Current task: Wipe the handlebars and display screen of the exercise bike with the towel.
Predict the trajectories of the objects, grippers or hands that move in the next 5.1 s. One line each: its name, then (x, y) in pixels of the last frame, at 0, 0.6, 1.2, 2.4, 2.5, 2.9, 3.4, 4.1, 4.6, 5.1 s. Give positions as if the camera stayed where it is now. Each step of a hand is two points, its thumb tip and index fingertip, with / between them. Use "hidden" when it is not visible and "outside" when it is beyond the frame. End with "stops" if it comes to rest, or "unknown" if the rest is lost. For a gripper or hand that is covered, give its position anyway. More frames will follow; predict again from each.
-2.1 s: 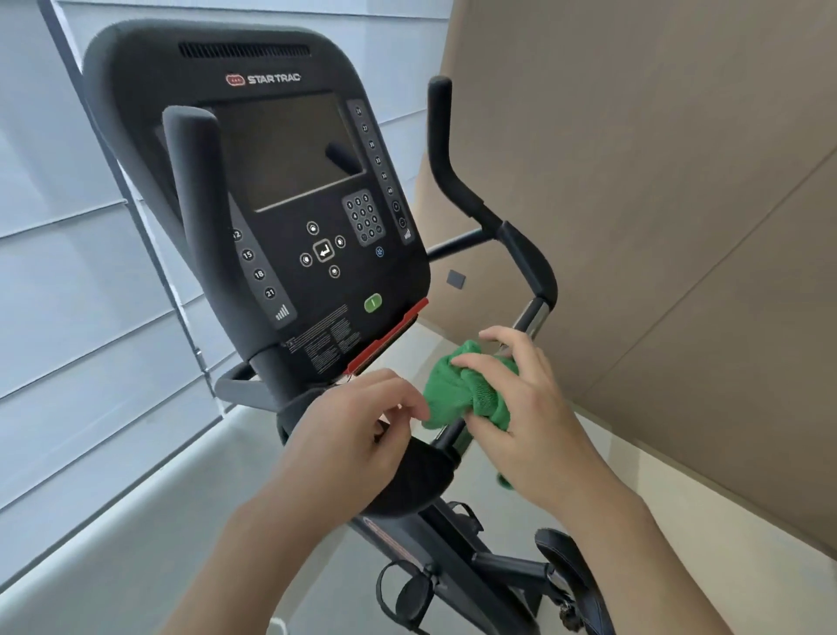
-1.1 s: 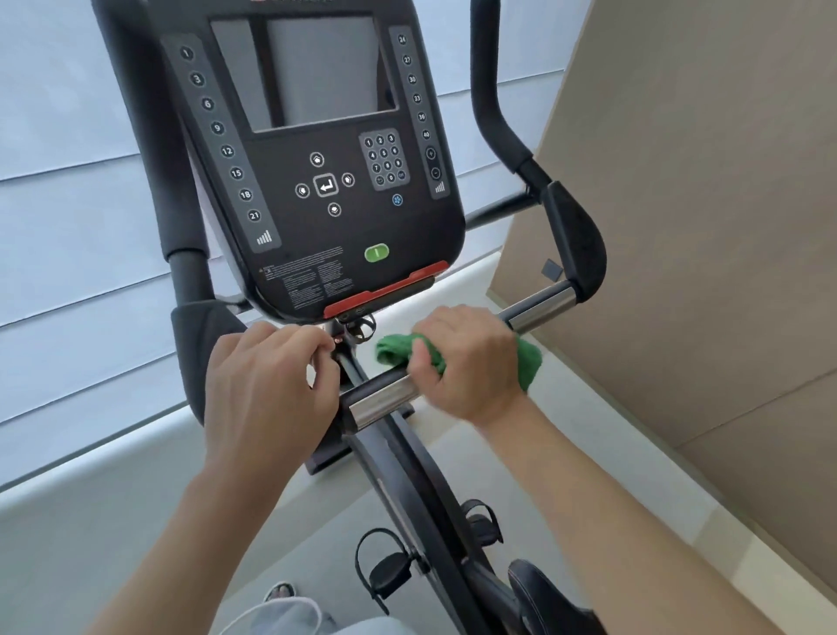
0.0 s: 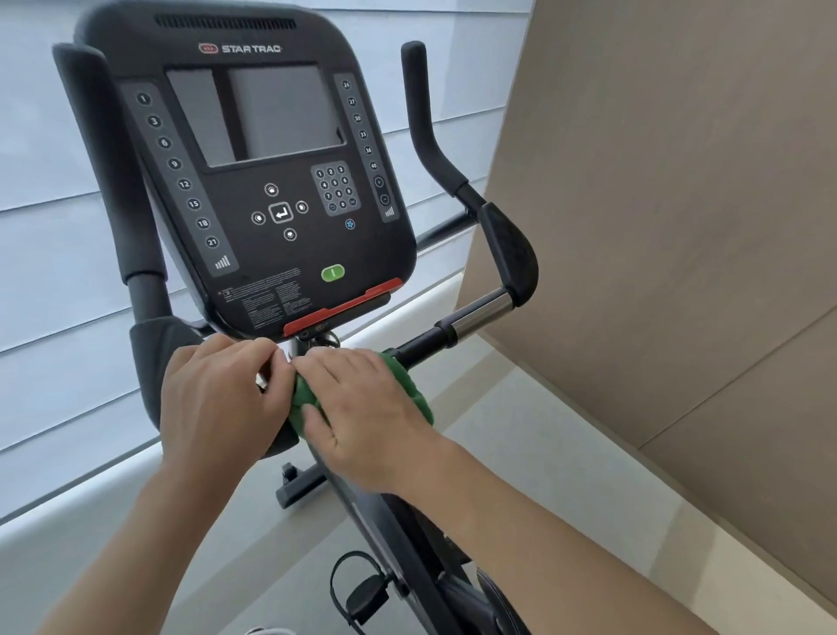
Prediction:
green towel: (373, 390) (433, 351) (417, 356) (402, 360) (401, 361) (336, 407) (318, 409) (469, 323) (483, 326) (412, 356)
left hand: (270, 347)/(267, 383) (269, 352)/(265, 384) (272, 354)/(268, 385) (272, 357)/(265, 391) (274, 359)/(266, 391) (253, 351)/(261, 371) (254, 351)/(260, 372) (404, 364)/(396, 345) (386, 382)/(378, 366) (372, 386)/(369, 375)
right hand: (306, 409)/(297, 375) (437, 365)/(417, 333) (423, 371)/(407, 345) (406, 365)/(396, 351) (405, 367)/(393, 347) (333, 423)/(314, 386) (335, 413)/(321, 396) (484, 328)/(471, 308) (485, 343)/(466, 323) (421, 362)/(415, 349)

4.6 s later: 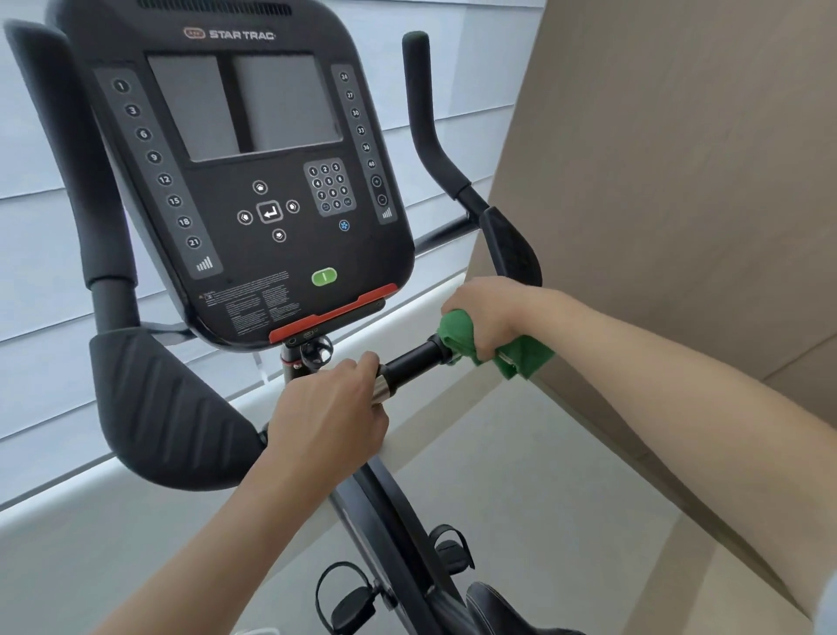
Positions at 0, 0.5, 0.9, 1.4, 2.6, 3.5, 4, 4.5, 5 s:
green towel: (481, 340) (404, 371) (406, 371) (469, 338) (466, 464) outside hidden hidden outside
left hand: (374, 400)/(366, 383) (359, 403)/(355, 393) (361, 399)/(354, 392) (355, 398)/(356, 383) (435, 479)/(456, 420) outside unknown
right hand: (484, 359)/(464, 336) (414, 378)/(407, 365) (407, 371)/(404, 364) (468, 354)/(464, 326) (487, 475)/(478, 447) outside unknown

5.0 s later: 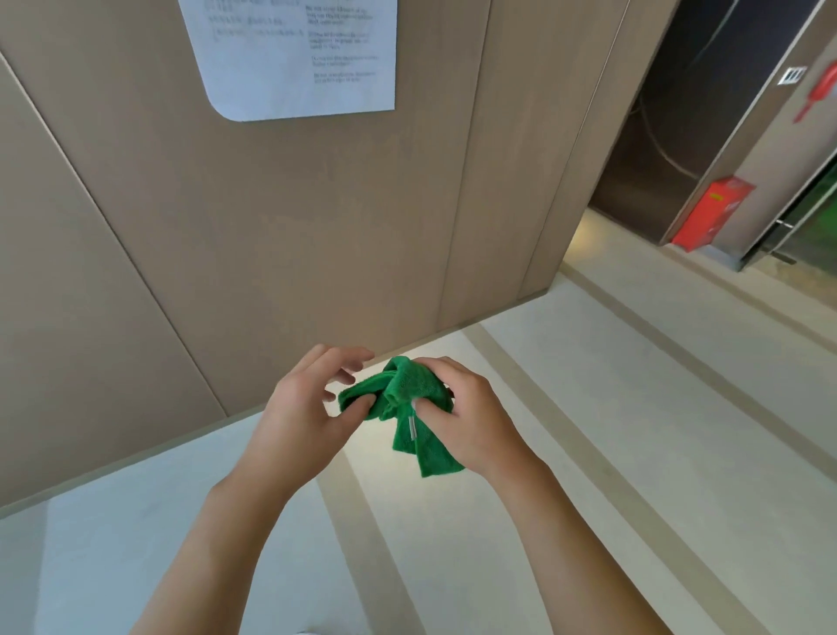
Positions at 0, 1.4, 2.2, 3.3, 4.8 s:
green towel: (405, 395) (87, 267) outside hidden hidden
left hand: (366, 399)/(375, 360) (59, 280)/(54, 248) outside unknown
right hand: (422, 398)/(405, 371) (98, 271)/(57, 254) outside unknown

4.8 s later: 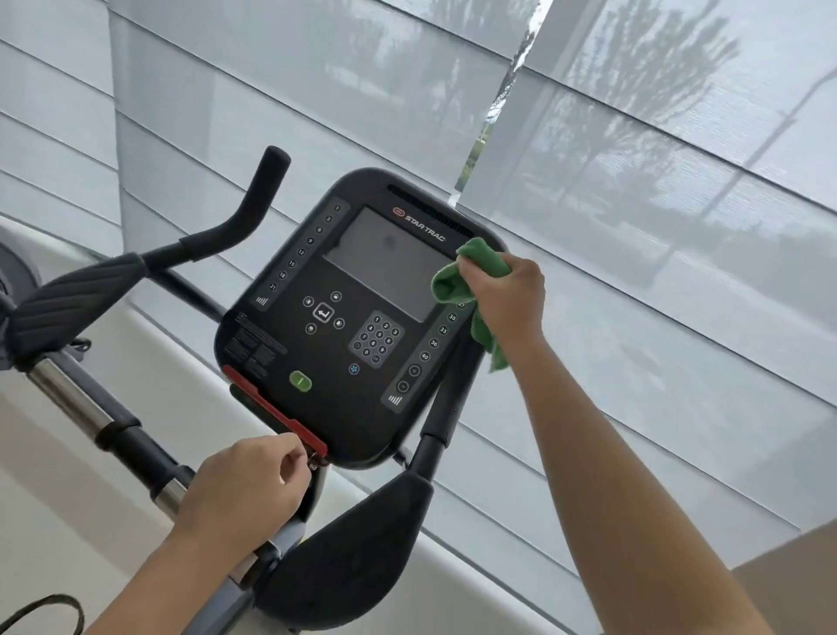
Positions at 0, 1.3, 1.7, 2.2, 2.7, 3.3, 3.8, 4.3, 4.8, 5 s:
green towel: (473, 280) (477, 285) (459, 300) (456, 349) (436, 403) (475, 338) (417, 413) (494, 325) (464, 426) (492, 404)
left hand: (303, 459)/(298, 470) (307, 462)/(297, 477) (305, 463)/(295, 478) (304, 460)/(297, 471) (306, 460)/(298, 472) (300, 470)/(288, 482) (301, 467)/(284, 486) (302, 460)/(289, 480) (303, 466)/(290, 485) (301, 469)/(286, 487)
right hand: (460, 258)/(467, 276) (472, 257)/(475, 271) (445, 298)/(466, 303) (446, 377)/(441, 348) (446, 414)/(424, 386) (439, 355)/(449, 349) (409, 415)/(409, 409) (491, 319)/(520, 291) (455, 423)/(456, 401) (490, 402)/(493, 377)

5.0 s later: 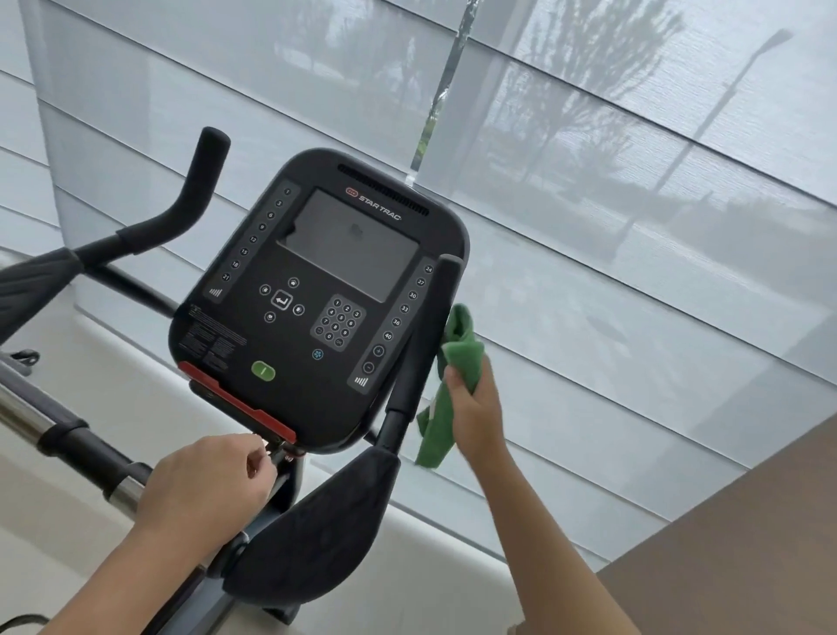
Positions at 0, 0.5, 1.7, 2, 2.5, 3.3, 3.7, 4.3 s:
green towel: (452, 374) (437, 351) (364, 417) (380, 323) (359, 420) (345, 415) (326, 450) (316, 490)
left hand: (266, 456)/(250, 475) (269, 450)/(254, 470) (266, 443)/(251, 462) (268, 442)/(253, 459) (263, 447)/(246, 466) (265, 450)/(247, 475) (257, 460)/(246, 480) (245, 454)/(243, 476)
right hand: (450, 372)/(451, 348) (439, 365)/(433, 348) (362, 404)/(388, 410) (376, 312)/(403, 314) (354, 400)/(376, 422) (348, 388)/(385, 410) (332, 450)/(341, 455) (317, 499)/(320, 475)

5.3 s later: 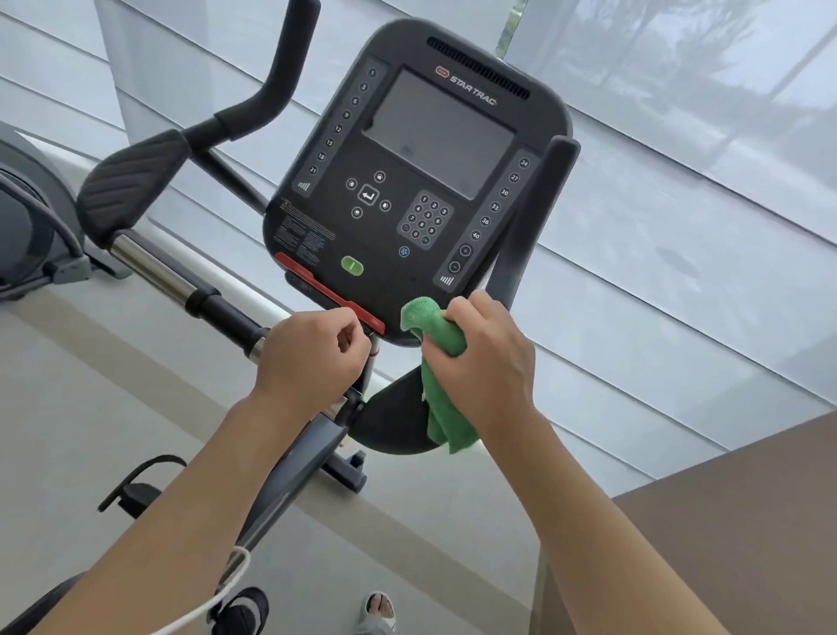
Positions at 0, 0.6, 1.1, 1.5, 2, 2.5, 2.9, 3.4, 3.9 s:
green towel: (441, 361) (458, 376) (464, 401) (464, 410) (489, 336) (515, 274) (552, 184) (531, 229) (526, 251)
left hand: (358, 326)/(350, 345) (359, 328)/(349, 347) (384, 341)/(375, 357) (436, 356)/(445, 356) (456, 320)/(462, 318) (489, 287)/(489, 293) (502, 288)/(491, 292) (477, 277)/(479, 300) (489, 294)/(487, 306)
right hand: (435, 336)/(453, 336) (452, 355)/(468, 352) (471, 402)/(488, 379) (469, 398)/(511, 369) (506, 320)/(529, 299) (532, 264)/(537, 245) (568, 172)/(567, 149) (537, 224)/(546, 200) (524, 264)/(555, 230)

